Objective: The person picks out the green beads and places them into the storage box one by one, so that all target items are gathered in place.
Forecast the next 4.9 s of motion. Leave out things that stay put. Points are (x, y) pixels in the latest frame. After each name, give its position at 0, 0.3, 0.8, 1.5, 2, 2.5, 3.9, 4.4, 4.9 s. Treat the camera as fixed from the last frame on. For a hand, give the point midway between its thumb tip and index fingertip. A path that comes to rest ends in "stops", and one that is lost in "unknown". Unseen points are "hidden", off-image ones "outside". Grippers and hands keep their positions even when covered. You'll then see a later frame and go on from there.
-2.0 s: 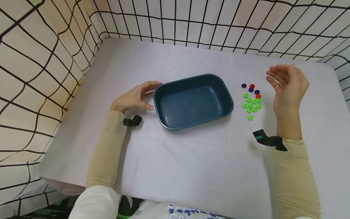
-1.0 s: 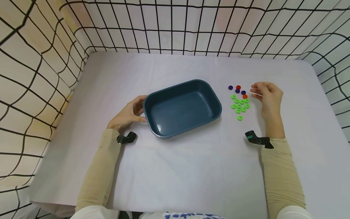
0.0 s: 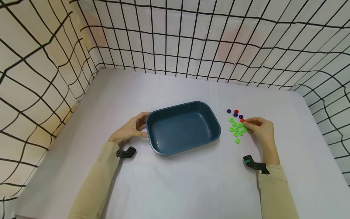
green ring bead: (244, 125) (243, 126) (242, 126) (242, 126) (240, 115) (206, 100) (155, 130) (155, 134) (155, 133)
right hand: (247, 122) (246, 123) (245, 123) (246, 122) (244, 113) (210, 98) (158, 128) (158, 132) (158, 127)

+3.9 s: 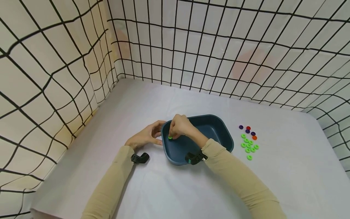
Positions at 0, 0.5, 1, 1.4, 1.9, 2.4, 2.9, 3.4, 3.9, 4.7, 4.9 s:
green ring bead: (256, 147) (256, 147) (256, 147) (256, 147) (256, 147) (256, 147) (255, 147) (254, 147) (255, 143) (247, 131) (240, 124)
right hand: (172, 136) (172, 140) (172, 135) (200, 114) (251, 133) (257, 144) (257, 145) (256, 145) (257, 141) (250, 128) (243, 121)

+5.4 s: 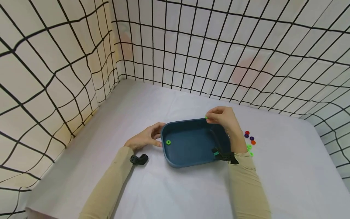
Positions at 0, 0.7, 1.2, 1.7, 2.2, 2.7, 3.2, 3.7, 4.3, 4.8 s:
green ring bead: (207, 117) (183, 124) (175, 134) (173, 139) (177, 141) stops
right hand: (210, 114) (185, 121) (177, 133) (176, 137) (178, 140) (178, 140) (189, 121) (242, 130) (258, 147) (253, 145)

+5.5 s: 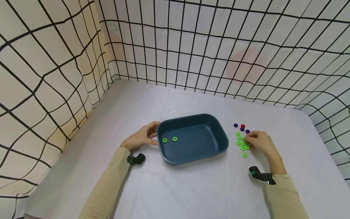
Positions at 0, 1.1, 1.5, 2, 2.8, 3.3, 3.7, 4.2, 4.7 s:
green ring bead: (244, 139) (237, 124) (220, 116) (192, 119) (175, 135) (174, 139) (175, 146) stops
right hand: (247, 138) (241, 124) (223, 116) (196, 120) (177, 136) (175, 139) (175, 138) (179, 134) (215, 123)

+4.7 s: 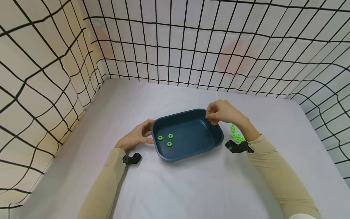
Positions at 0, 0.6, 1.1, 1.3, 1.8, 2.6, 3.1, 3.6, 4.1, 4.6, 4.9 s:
green ring bead: (242, 139) (242, 139) (242, 140) (242, 140) (242, 140) (241, 140) (242, 138) (235, 125) (219, 115) (194, 110) (185, 112)
right hand: (209, 118) (241, 131) (243, 140) (243, 140) (243, 139) (243, 138) (243, 136) (238, 125) (222, 115) (198, 110) (188, 113)

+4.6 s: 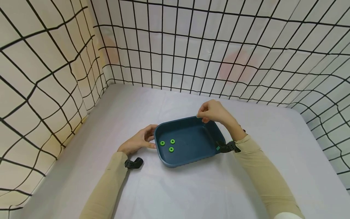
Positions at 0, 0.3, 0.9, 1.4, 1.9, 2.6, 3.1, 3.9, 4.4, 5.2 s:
green ring bead: (197, 116) (188, 117) (173, 127) (168, 137) stops
right hand: (200, 116) (191, 118) (175, 127) (170, 137) (169, 141) (169, 140) (170, 139) (196, 129) (222, 126) (245, 142)

